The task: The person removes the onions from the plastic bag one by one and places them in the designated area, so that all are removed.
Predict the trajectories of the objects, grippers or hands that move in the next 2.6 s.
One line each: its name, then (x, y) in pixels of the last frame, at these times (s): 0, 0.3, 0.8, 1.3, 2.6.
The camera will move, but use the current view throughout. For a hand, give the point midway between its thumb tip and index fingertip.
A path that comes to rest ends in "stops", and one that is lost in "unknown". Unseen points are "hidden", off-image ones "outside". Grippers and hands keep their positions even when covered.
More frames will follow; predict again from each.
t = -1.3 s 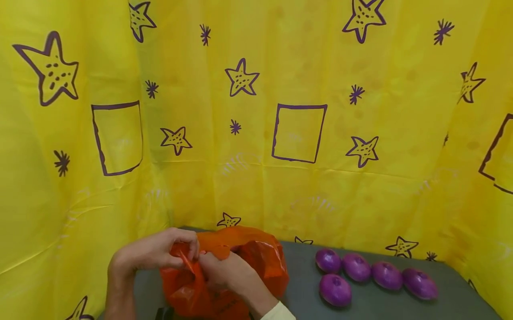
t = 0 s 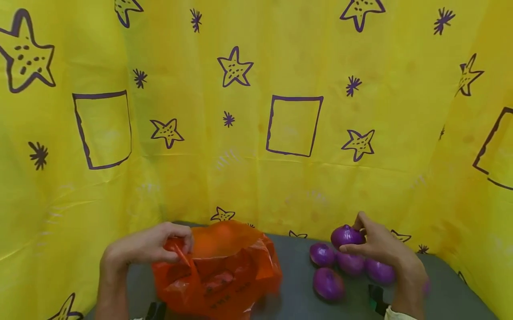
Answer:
dark purple onion: (347, 238) (368, 261) (364, 277) (357, 286) (355, 284)
right hand: (346, 244) (357, 257) (361, 279) (358, 287) (357, 286)

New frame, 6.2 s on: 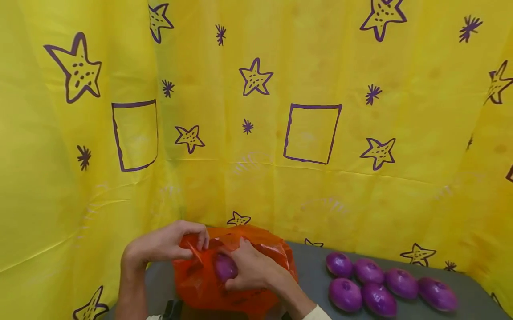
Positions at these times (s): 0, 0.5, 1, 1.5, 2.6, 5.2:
pale purple onion: (227, 267) (276, 253) (348, 236) (402, 260) hidden (409, 305)
right hand: (215, 272) (267, 256) (342, 237) (399, 262) unknown

